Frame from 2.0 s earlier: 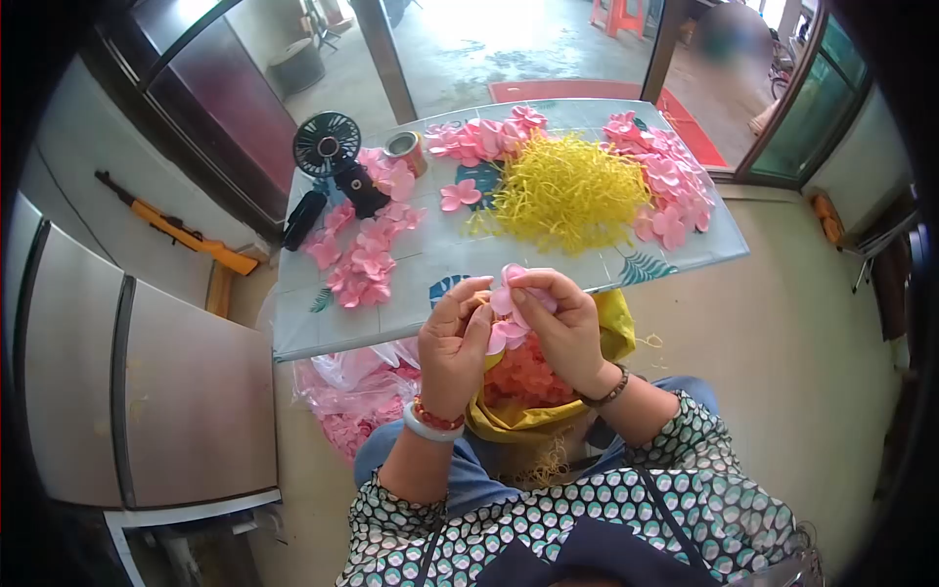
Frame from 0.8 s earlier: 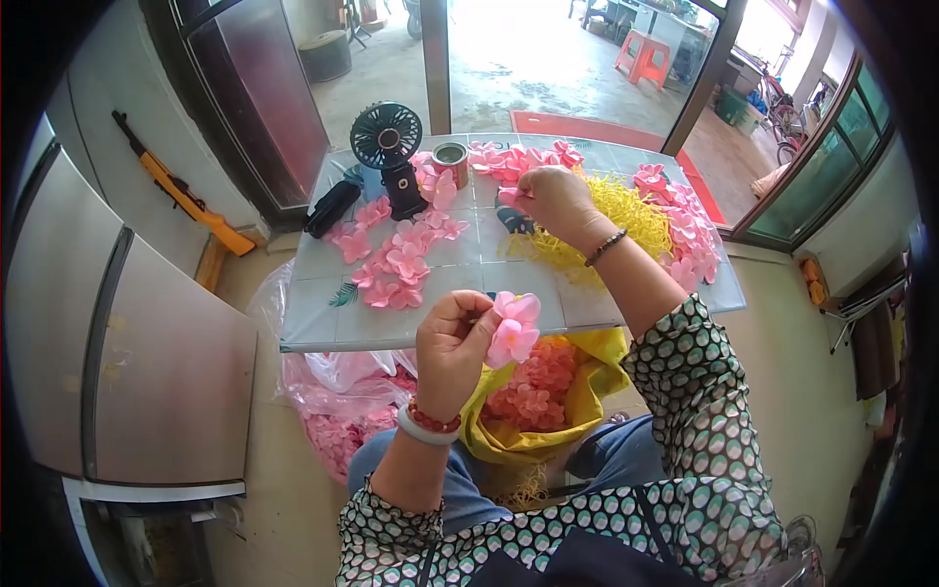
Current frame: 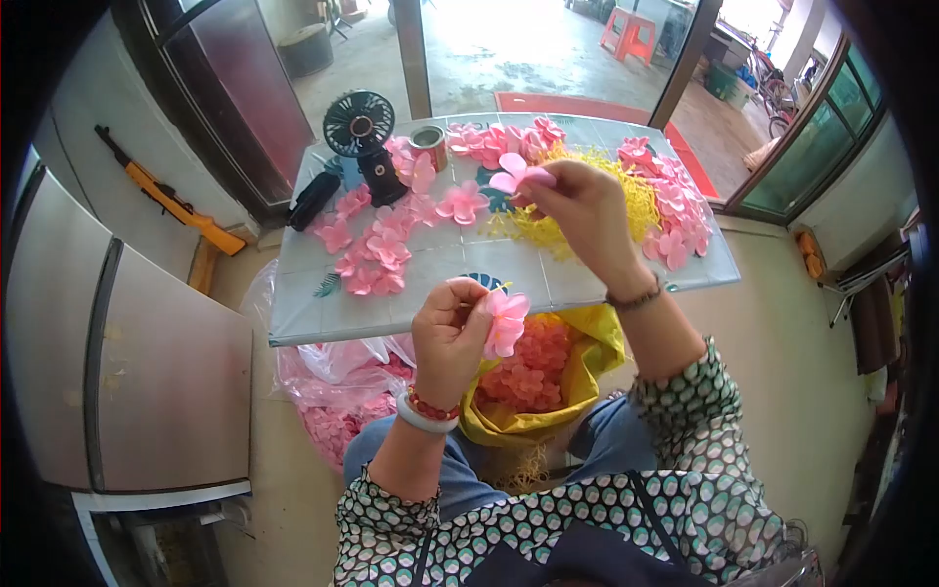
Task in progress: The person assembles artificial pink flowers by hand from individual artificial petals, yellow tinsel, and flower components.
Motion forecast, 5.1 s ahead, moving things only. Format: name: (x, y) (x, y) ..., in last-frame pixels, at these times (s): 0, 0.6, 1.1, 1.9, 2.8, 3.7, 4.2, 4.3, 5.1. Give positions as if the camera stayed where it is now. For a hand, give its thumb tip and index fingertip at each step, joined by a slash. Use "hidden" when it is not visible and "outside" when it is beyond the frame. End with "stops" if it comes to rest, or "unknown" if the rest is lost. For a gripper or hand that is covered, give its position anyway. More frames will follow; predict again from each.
assembled pink flower: (503, 321) (521, 328) (514, 329) (498, 313) hidden hidden hidden hidden hidden
single pink petal piece: (518, 175) (521, 278) (506, 288) hidden hidden hidden hidden hidden hidden
left hand: (490, 298)/(486, 292) (509, 301)/(505, 296) (502, 303)/(495, 301) (487, 304)/(493, 281) (465, 200)/(449, 195) (538, 210)/(526, 208) (503, 187)/(496, 202) (523, 183)/(519, 201) (507, 178)/(488, 215)
right hand: (524, 189)/(523, 190) (545, 288)/(526, 281) (528, 297)/(510, 288) (531, 319)/(530, 301) (584, 308)/(587, 309) (550, 217)/(550, 237) (542, 224)/(546, 232) (549, 226)/(555, 237) (563, 218)/(563, 237)

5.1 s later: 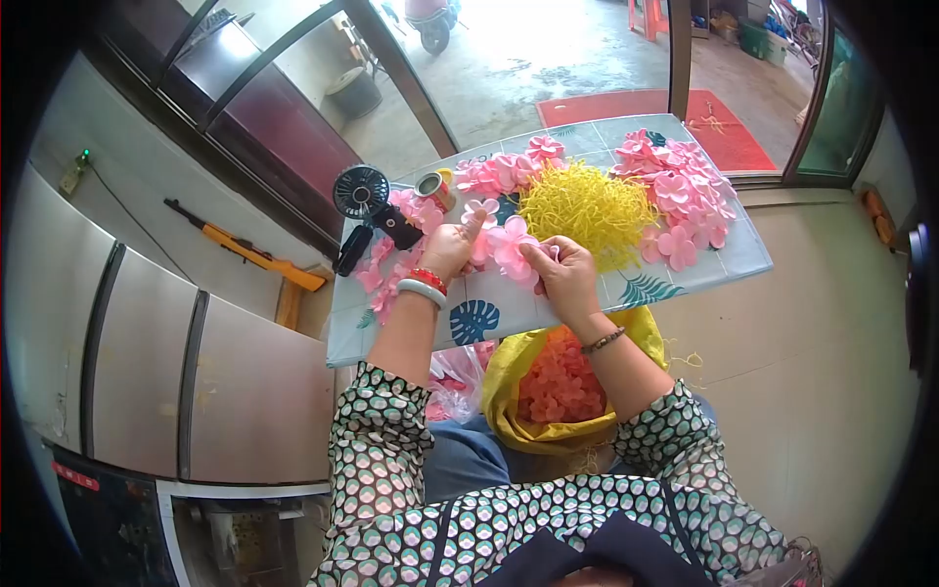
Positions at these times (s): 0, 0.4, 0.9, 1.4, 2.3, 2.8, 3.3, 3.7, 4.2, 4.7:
left hand: (484, 213)/(480, 246) (513, 243)/(514, 245) (493, 216)/(490, 224) (490, 224)/(473, 229) (468, 192)/(466, 196) (489, 221)/(486, 230) (485, 195)/(490, 206) (491, 192)/(493, 197) (493, 191)/(490, 193) (487, 193)/(479, 209)
right hand: (524, 243)/(533, 259) (524, 246)/(523, 255) (521, 249)/(523, 262) (529, 241)/(525, 255) (511, 254)/(517, 237) (535, 236)/(527, 252) (529, 247)/(534, 255) (529, 242)/(530, 253) (518, 243)/(517, 246) (523, 253)/(527, 240)

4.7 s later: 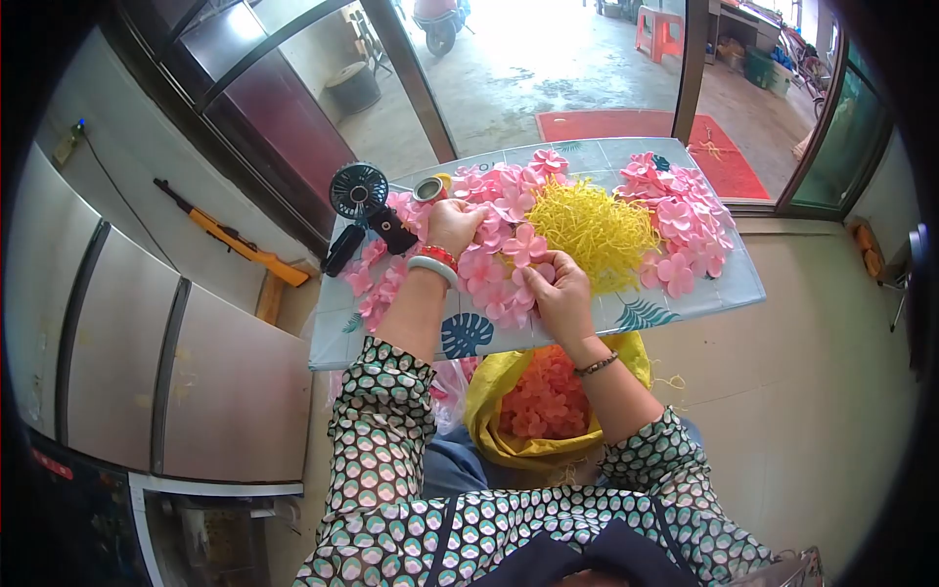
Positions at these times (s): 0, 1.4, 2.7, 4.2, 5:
stack of pink fabric petals: (525, 247) (505, 230) (516, 230) (547, 221) (537, 222)
left hand: (490, 204)/(480, 219) (489, 214)/(482, 224) (498, 231)/(500, 236) (492, 206)/(491, 218) (522, 227)/(524, 210)
right hand: (524, 269)/(529, 256) (534, 242)/(531, 228) (534, 240)/(523, 253) (558, 228)/(550, 233) (541, 232)/(533, 241)

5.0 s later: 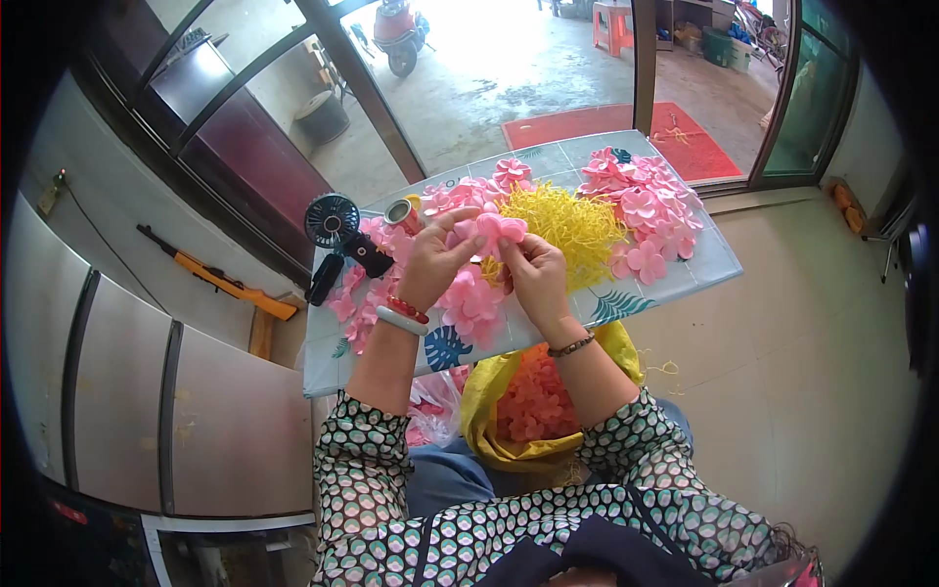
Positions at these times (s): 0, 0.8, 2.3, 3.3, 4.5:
stack of pink fabric petals: (496, 230) (517, 222) (486, 230) (511, 225) (515, 224)
left hand: (482, 238)/(483, 221) (461, 229)/(451, 202) (472, 229)/(472, 232) (452, 209)/(449, 224) (459, 210)/(445, 231)
right hand: (501, 240)/(495, 249) (521, 225)/(515, 241) (497, 239)/(493, 243) (523, 227)/(513, 234) (524, 227)/(517, 236)

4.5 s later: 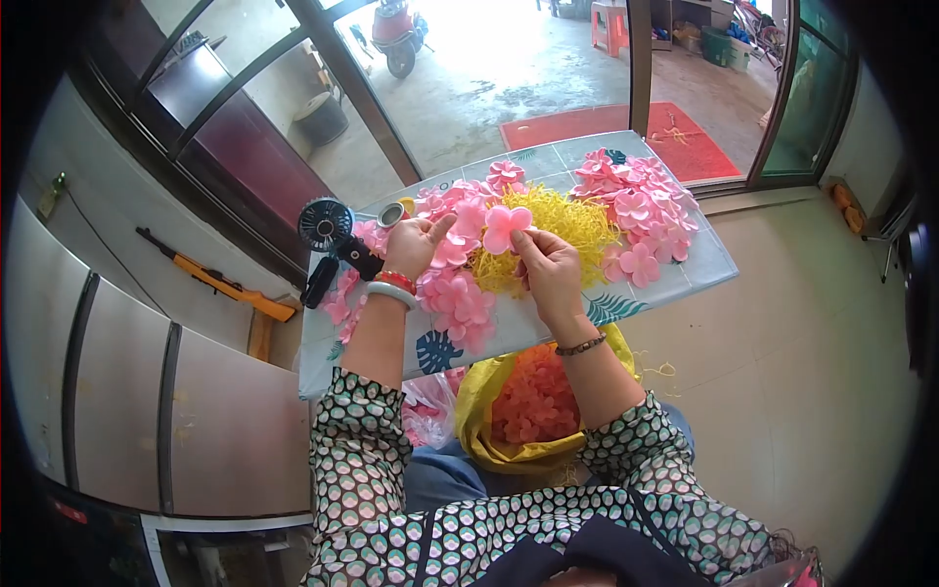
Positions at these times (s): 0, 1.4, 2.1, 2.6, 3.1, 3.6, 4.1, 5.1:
stack of pink fabric petals: (506, 227) (477, 239) (484, 237) (485, 236) (499, 219) (504, 217) (505, 216) (479, 245)
left hand: (452, 214)/(438, 234) (470, 236)/(472, 251) (479, 244)/(482, 245) (445, 235)/(443, 241) (430, 223)/(415, 222) (456, 228)/(448, 234) (452, 213)/(427, 237) (471, 249)/(471, 258)
right hand: (515, 231)/(508, 240) (495, 240)/(496, 256) (487, 248)/(496, 241) (499, 240)/(497, 253) (511, 230)/(510, 254) (514, 229)/(513, 256) (510, 229)/(506, 258) (491, 243)/(489, 271)

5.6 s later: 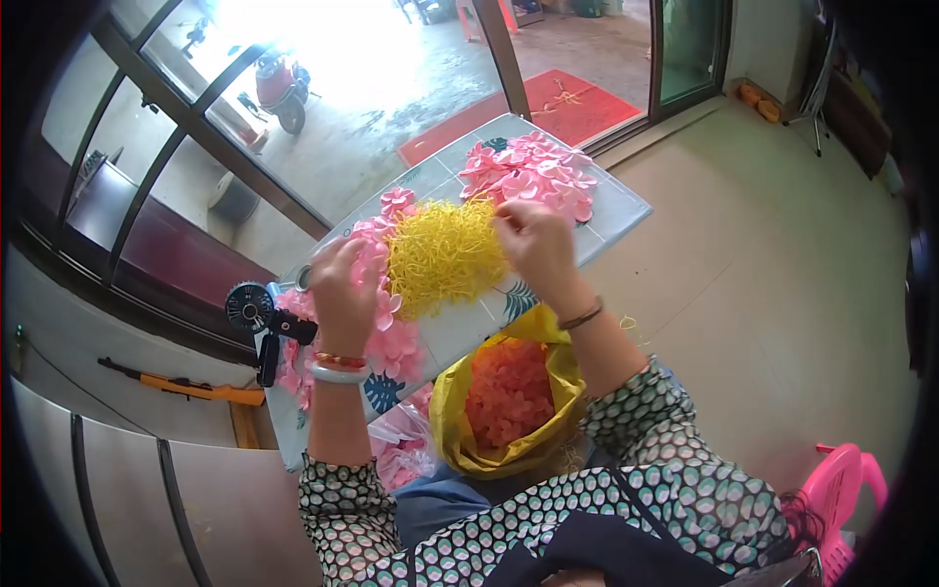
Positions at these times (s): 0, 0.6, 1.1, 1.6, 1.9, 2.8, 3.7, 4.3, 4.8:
stack of pale pink petals: hidden hidden hidden (489, 160) (553, 190) (566, 192) (563, 188) (565, 182) (587, 181)
left hand: (378, 261)/(362, 243) (488, 217)/(479, 228) (471, 175)/(444, 175) (477, 152)/(471, 150) (532, 188)/(532, 188) (554, 194)/(551, 207) (554, 196)/(552, 203) (557, 196)/(549, 209) (531, 191)/(515, 210)
right hand: (495, 223)/(500, 216) (552, 225)/(557, 223) (567, 202)/(565, 199) (562, 199)/(580, 191) (565, 196)/(557, 198) (575, 199)/(573, 207) (583, 187)/(575, 196) (583, 181)/(572, 190) (602, 174)/(590, 182)

